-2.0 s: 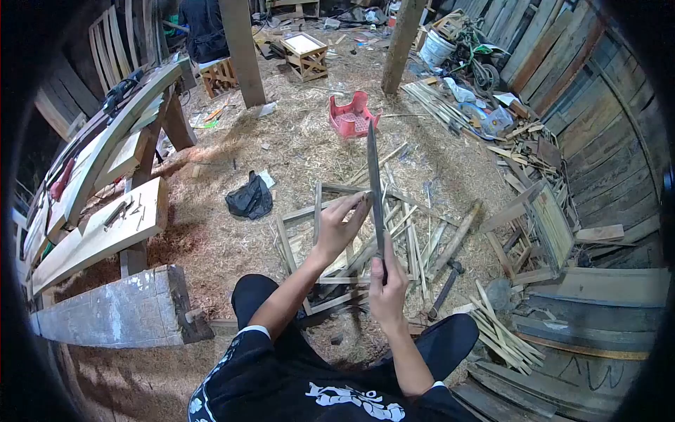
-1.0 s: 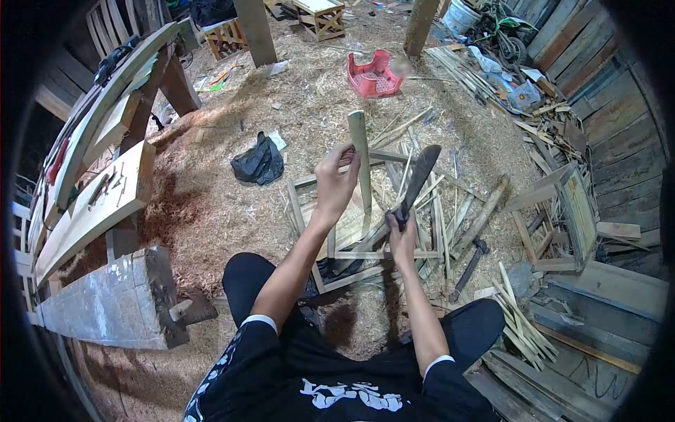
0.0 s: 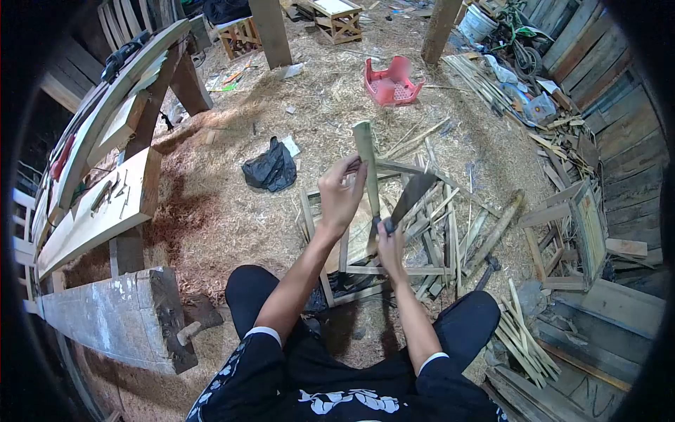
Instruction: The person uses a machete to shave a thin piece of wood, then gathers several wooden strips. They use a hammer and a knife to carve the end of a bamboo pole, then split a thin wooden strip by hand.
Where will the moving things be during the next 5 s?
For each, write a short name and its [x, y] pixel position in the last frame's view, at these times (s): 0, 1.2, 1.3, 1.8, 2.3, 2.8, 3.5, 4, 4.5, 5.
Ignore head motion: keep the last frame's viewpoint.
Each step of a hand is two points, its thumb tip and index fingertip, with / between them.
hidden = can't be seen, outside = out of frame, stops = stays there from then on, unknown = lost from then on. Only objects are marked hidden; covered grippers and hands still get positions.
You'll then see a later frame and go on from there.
machete with curved black handle: [405, 205] [441, 175] [461, 178] [471, 201] [455, 202] [450, 198] [450, 202] [444, 200] [439, 206] [439, 199]
bamboo slat: [370, 174] [390, 186] [396, 191] [420, 205] [419, 208] [419, 210] [417, 208] [413, 208] [412, 215] [412, 206]
left hand: [365, 166]/[359, 154] [387, 181]/[385, 171] [395, 185]/[394, 174] [421, 205]/[420, 194] [417, 207]/[419, 194] [418, 209]/[420, 197] [417, 208]/[418, 193] [411, 207]/[411, 191] [417, 211]/[416, 198] [411, 208]/[412, 193]
right hand: [377, 227]/[384, 222] [412, 216]/[411, 214] [429, 219]/[423, 220] [447, 264]/[450, 255] [441, 279]/[446, 265] [438, 275]/[443, 262] [441, 273]/[445, 267] [436, 277]/[447, 260] [430, 286]/[439, 278] [430, 287]/[439, 279]

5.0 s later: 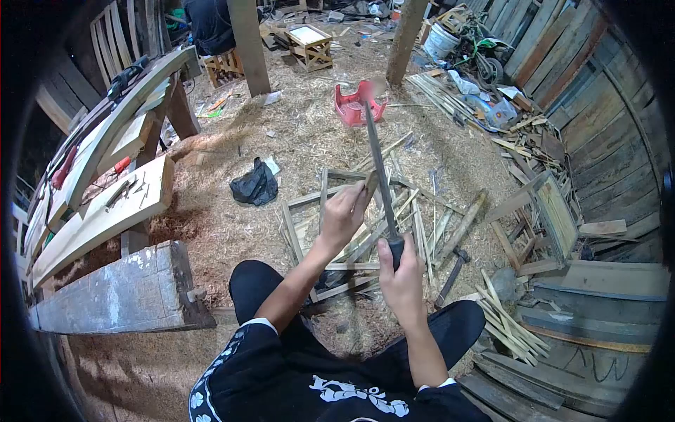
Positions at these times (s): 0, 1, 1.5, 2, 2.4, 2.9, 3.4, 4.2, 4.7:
machete with curved black handle: [381, 179] [367, 194] [366, 195] [353, 223] [350, 228] [347, 236] [348, 238] [352, 239] [345, 238]
bamboo slat: [366, 192] [353, 192] [351, 192] [342, 199] [338, 196] [335, 197] [336, 197] [343, 189] [330, 192]
thin split bamboo strip: hidden hidden hidden hidden [347, 193] [345, 188] [350, 187] [369, 191] [408, 205]
left hand: [366, 194]/[365, 182] [352, 190]/[352, 180] [351, 192]/[350, 179] [344, 185]/[344, 173] [341, 185]/[338, 174] [336, 176]/[337, 169] [338, 181]/[339, 172] [348, 182]/[349, 173] [328, 179]/[331, 170]
right hand: [381, 242]/[391, 241] [366, 238]/[377, 238] [364, 234]/[374, 236] [354, 246]/[366, 242] [350, 249]/[362, 250] [339, 254]/[344, 258] [343, 255]/[347, 257] [349, 258]/[353, 257] [348, 262]/[353, 262]

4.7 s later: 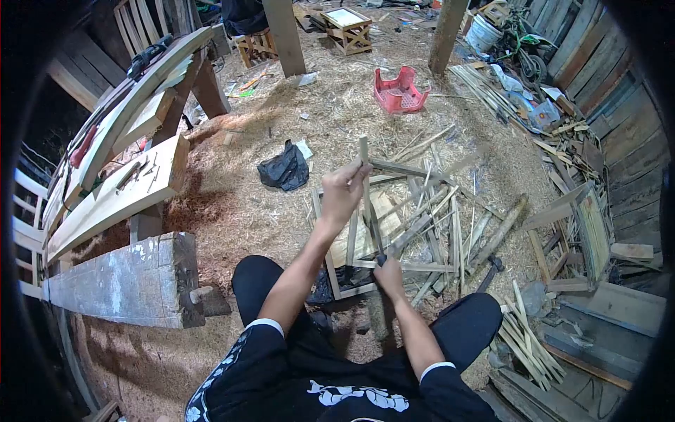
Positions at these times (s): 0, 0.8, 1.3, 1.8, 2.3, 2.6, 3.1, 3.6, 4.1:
machete with curved black handle: [377, 232] [396, 201] [414, 223] [412, 239] stops
bamboo slat: [366, 185] [360, 187] [364, 214] [414, 233] [491, 272] [512, 304] [526, 346] hidden hidden
left hand: [365, 170]/[368, 160] [351, 168]/[348, 158] [348, 181]/[343, 174] [384, 210]/[383, 191] [459, 258]/[466, 253] [492, 297]/[502, 292] [510, 336]/[523, 328] [462, 264]/[468, 252] [397, 228]/[395, 213]
right hand: [377, 260]/[383, 260] [386, 244]/[398, 250] [405, 253]/[420, 242] [446, 264]/[444, 251] [510, 295]/[514, 283] [527, 326]/[530, 317] [518, 341]/[529, 336] [497, 302]/[508, 293] [439, 260]/[445, 248]

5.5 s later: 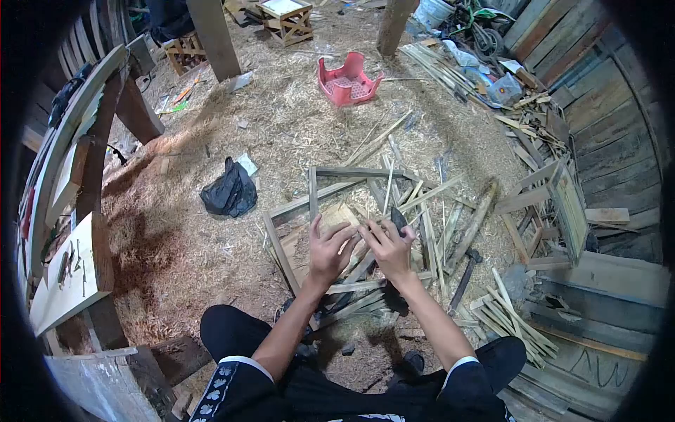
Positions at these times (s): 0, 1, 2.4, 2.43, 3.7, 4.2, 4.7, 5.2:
machete with curved black handle: [399, 222] [399, 222] [399, 222] [399, 222] [456, 261] [428, 289] [447, 259] [457, 257]
thin split bamboo strip: [406, 207] [428, 272] [381, 220] [377, 218] [398, 249] [402, 245] [397, 250] [398, 251]
left hand: [354, 239]/[356, 230] [432, 289]/[439, 284] [363, 275]/[369, 251] [360, 274]/[367, 251] [379, 295]/[404, 278] [379, 294]/[401, 278] [374, 296]/[392, 283] [371, 301]/[389, 288]
right hand: [371, 239]/[362, 227] [466, 299]/[463, 283] [398, 261]/[407, 244] [397, 267]/[405, 250] [448, 276]/[453, 273] [432, 294]/[441, 289] [440, 278]/[451, 284] [452, 269]/[459, 277]

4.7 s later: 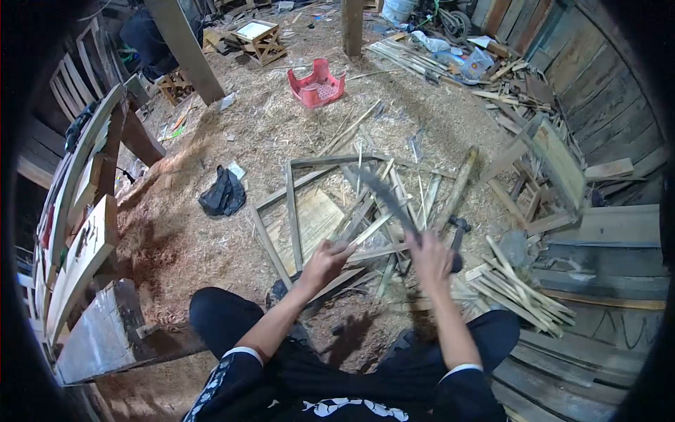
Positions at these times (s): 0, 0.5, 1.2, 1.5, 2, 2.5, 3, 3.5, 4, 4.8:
machete with curved black handle: [399, 211] [411, 208] [378, 235] [378, 235] [399, 215] [381, 208] [394, 207] [351, 212] [367, 206] [330, 222]
thin split bamboo strip: [374, 225] [375, 226] [374, 220] [375, 215] [374, 229] [370, 215] [363, 213] [293, 240] [330, 170] [273, 186]
left hand: [341, 260]/[354, 245] [337, 265]/[350, 249] [342, 257]/[352, 247] [342, 255]/[349, 246] [358, 255]/[357, 236] [352, 249]/[353, 233] [350, 244]/[348, 244] [329, 242]/[328, 240] [323, 220]/[304, 199] [288, 203]/[283, 204]
right hand: [404, 237]/[422, 244] [417, 227]/[431, 237] [397, 240]/[412, 248] [398, 244]/[414, 248] [405, 232]/[421, 239] [393, 230]/[409, 233] [398, 225]/[408, 241] [371, 241]/[380, 228] [367, 233]/[375, 233] [332, 252]/[341, 245]

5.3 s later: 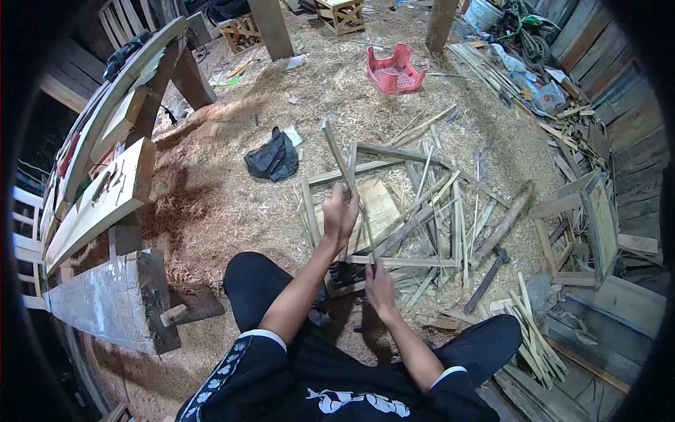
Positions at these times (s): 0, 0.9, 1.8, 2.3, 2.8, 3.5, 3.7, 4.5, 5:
machete with curved black handle: [369, 238] [387, 220] [374, 225] [376, 235] [380, 226] [392, 224] stops
thin split bamboo strip: [344, 174] [336, 175] [341, 176] [338, 176] [342, 174] [329, 177] [381, 198] [526, 313] [525, 339]
left hand: [356, 191]/[349, 191] [353, 194]/[347, 199] [354, 195]/[348, 199] [354, 199]/[348, 203] [354, 196]/[348, 198] [341, 185]/[339, 185] [372, 192]/[334, 171] [509, 303]/[516, 299] [513, 332]/[522, 328]
right hand: [368, 266]/[376, 258] [377, 254]/[384, 246] [374, 253]/[378, 251] [375, 257]/[379, 256] [383, 247]/[389, 245] [398, 239]/[403, 230] [449, 244]/[451, 234] [538, 341]/[545, 328] [527, 351]/[531, 346]

